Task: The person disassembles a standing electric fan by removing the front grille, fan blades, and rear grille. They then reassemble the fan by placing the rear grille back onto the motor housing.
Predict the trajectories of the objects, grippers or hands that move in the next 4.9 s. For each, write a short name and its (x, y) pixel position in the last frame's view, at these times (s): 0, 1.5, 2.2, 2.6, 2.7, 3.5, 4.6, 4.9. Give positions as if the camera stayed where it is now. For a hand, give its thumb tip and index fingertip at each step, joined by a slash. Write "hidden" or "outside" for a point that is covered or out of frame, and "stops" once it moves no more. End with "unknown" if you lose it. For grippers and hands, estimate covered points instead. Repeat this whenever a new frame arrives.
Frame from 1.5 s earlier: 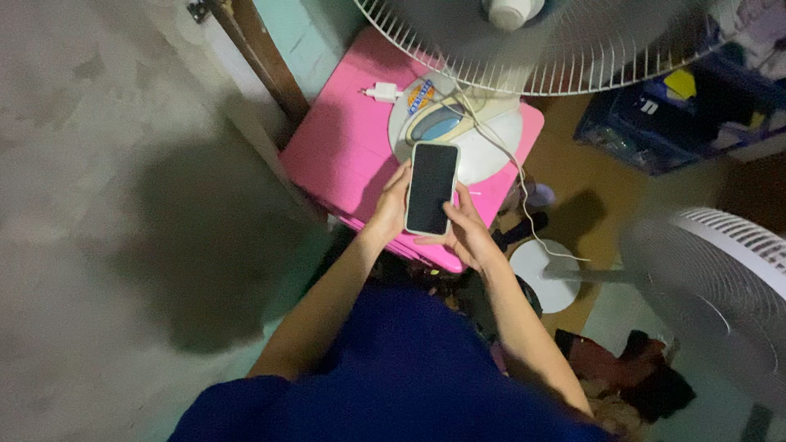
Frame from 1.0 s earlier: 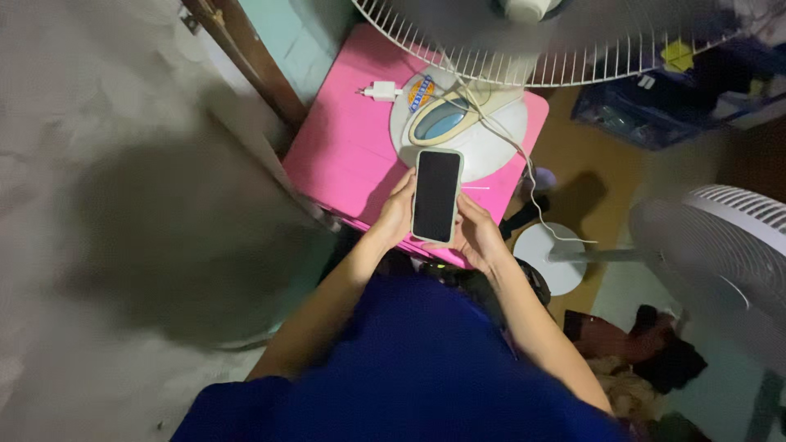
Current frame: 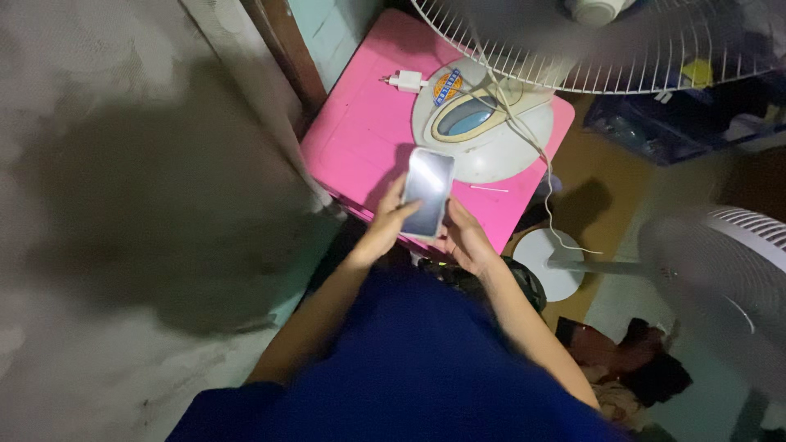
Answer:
smartphone in pale green case: (427, 193) (482, 328) hidden hidden hidden hidden hidden hidden
left hand: (421, 202)/(414, 169) (452, 343)/(493, 340) (459, 232)/(470, 227) (446, 177)/(449, 136) (447, 174)/(452, 135) (461, 165)/(462, 135) (467, 174)/(470, 144) (464, 178)/(468, 150)
right hand: (455, 201)/(438, 192) (491, 336)/(477, 330) (540, 288)/(534, 285) (492, 168)/(485, 159) (490, 165)/(487, 152) (492, 173)/(495, 147) (482, 204)/(504, 173) (484, 222)/(505, 197)

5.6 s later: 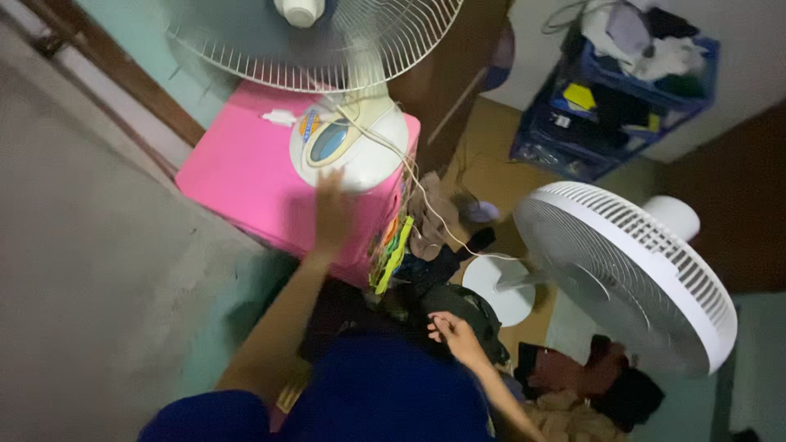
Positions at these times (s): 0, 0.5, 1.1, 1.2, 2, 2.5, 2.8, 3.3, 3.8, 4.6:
left hand: (351, 191)/(343, 171) (403, 282)/(412, 271) (383, 259)/(394, 258) (364, 237)/(372, 239) (316, 187)/(325, 181) (411, 279)/(418, 279) (442, 289)/(447, 292) (411, 274)/(417, 275) (363, 227)/(366, 230) (296, 122)/(294, 116)
right hand: (437, 320)/(430, 317) (436, 284)/(430, 284) (433, 250)/(420, 255) (428, 232)/(414, 238) (378, 165)/(366, 165) (462, 322)/(447, 314) (494, 377)/(481, 365) (484, 286)/(468, 283) (428, 223)/(411, 226) (381, 180)/(362, 182)

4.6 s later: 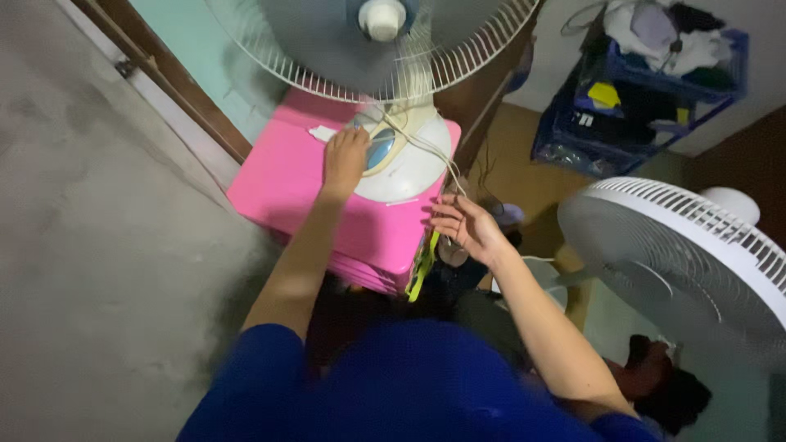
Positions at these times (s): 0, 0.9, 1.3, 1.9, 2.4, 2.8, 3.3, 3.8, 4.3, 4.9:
white phone charger with cable: (322, 134) (303, 141) (282, 114) (275, 109) (267, 109) (283, 115) (287, 109) (272, 98) (241, 108) (232, 91)
cream fan power cord: (447, 163) (418, 149) (465, 166) (462, 199) (456, 194) (447, 196) (444, 189) (442, 181) (429, 170) (429, 170)
left hand: (368, 146)/(365, 140) (329, 183)/(331, 179) (276, 166)/(279, 161) (414, 218)/(423, 200) (310, 176)/(319, 173) (252, 166)/(259, 159) (266, 173)/(244, 164) (262, 167)/(241, 152) (300, 176)/(298, 165) (310, 177)/(310, 164)
right hand: (461, 197)/(440, 200) (418, 155)/(422, 151) (460, 175)/(464, 176) (461, 209)/(467, 207) (457, 208)/(459, 206) (448, 212)/(449, 208) (421, 220)/(437, 205) (413, 207)/(427, 201) (382, 214)/(388, 209) (306, 145)/(299, 138)

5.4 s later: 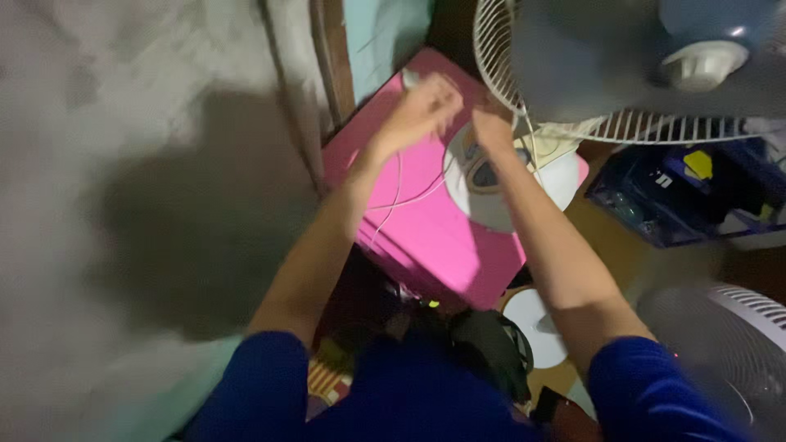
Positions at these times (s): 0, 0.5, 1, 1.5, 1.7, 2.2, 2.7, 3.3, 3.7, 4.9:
white table fan with blue blades: (596, 113) (596, 113) (596, 113) (596, 113) (596, 113) (555, 126) (592, 172) (622, 194) (658, 205) (607, 259)
cream fan power cord: (534, 153) (534, 153) (534, 153) (534, 153) (534, 153) (534, 153) (526, 198) (469, 232) (455, 234) (565, 266)
left hand: (458, 102)/(456, 100) (483, 16)/outside (442, 36)/(440, 13) (433, 165)/(434, 147) (429, 176)/(433, 151) (452, 221)/(448, 188) (495, 220)/(508, 190) (478, 231)/(468, 230) (456, 234)/(450, 231) (478, 179)/(487, 176)
right hand: (478, 109)/(486, 82) (470, 89)/(473, 82) (440, 146)/(440, 142) (477, 201)/(474, 178) (550, 175)/(596, 165) (555, 135)/(565, 129) (587, 175)/(598, 169) (600, 204)/(609, 203) (653, 216)/(657, 217) (583, 271)/(582, 264)

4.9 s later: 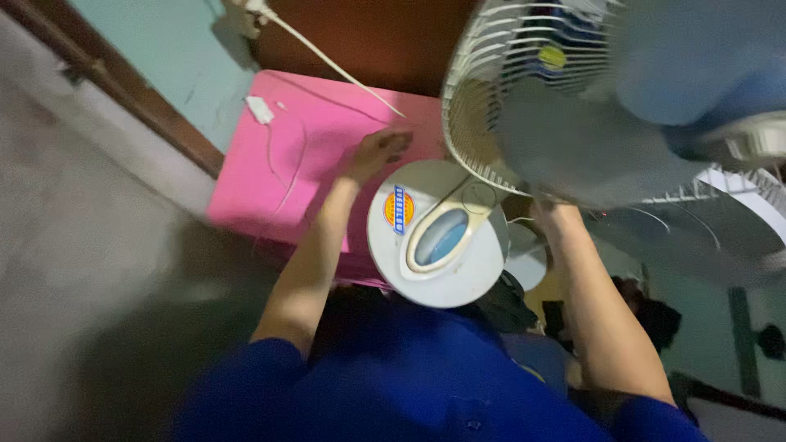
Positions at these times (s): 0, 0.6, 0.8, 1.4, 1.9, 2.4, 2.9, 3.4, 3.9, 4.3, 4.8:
white table fan with blue blades: (547, 153) (440, 99) (439, 101) (431, 114) (436, 110) (445, 102) stops
left hand: (404, 140)/(410, 133) (431, 178)/(410, 140) (436, 180)/(416, 139) (425, 186)/(411, 149) (427, 200)/(421, 170) (433, 208)/(431, 192) (416, 234)/(414, 253) (446, 248)/(444, 227) (416, 246)/(419, 228) (396, 230)/(403, 206) (460, 121)/(469, 53)
right hand: (533, 173)/(529, 167) (443, 97)/(455, 82) (445, 91)/(454, 79) (445, 136)/(464, 98) (457, 189)/(469, 156) (473, 187)/(471, 213) (488, 234)/(479, 214) (498, 241)/(483, 228) (495, 214)/(486, 228) (471, 228)/(477, 212) (467, 91)/(522, 75)

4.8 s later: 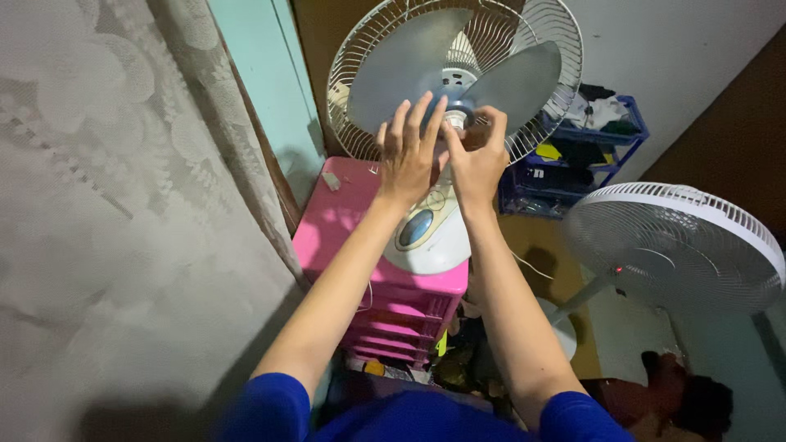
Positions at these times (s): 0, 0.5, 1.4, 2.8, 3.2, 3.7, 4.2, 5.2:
left hand: (446, 147)/(442, 102) (429, 119)/(435, 90) (432, 126)/(442, 91) (432, 126)/(456, 87) (435, 123)/(454, 90) (427, 155)/(427, 122) (404, 235)/(408, 230) (431, 122)/(471, 132)
right hand: (446, 124)/(475, 112) (435, 128)/(454, 120) (445, 141)/(456, 152) (446, 124)/(482, 126) (445, 119)/(473, 136) (476, 184)/(468, 210) (473, 261)/(466, 280) (482, 188)/(473, 189)

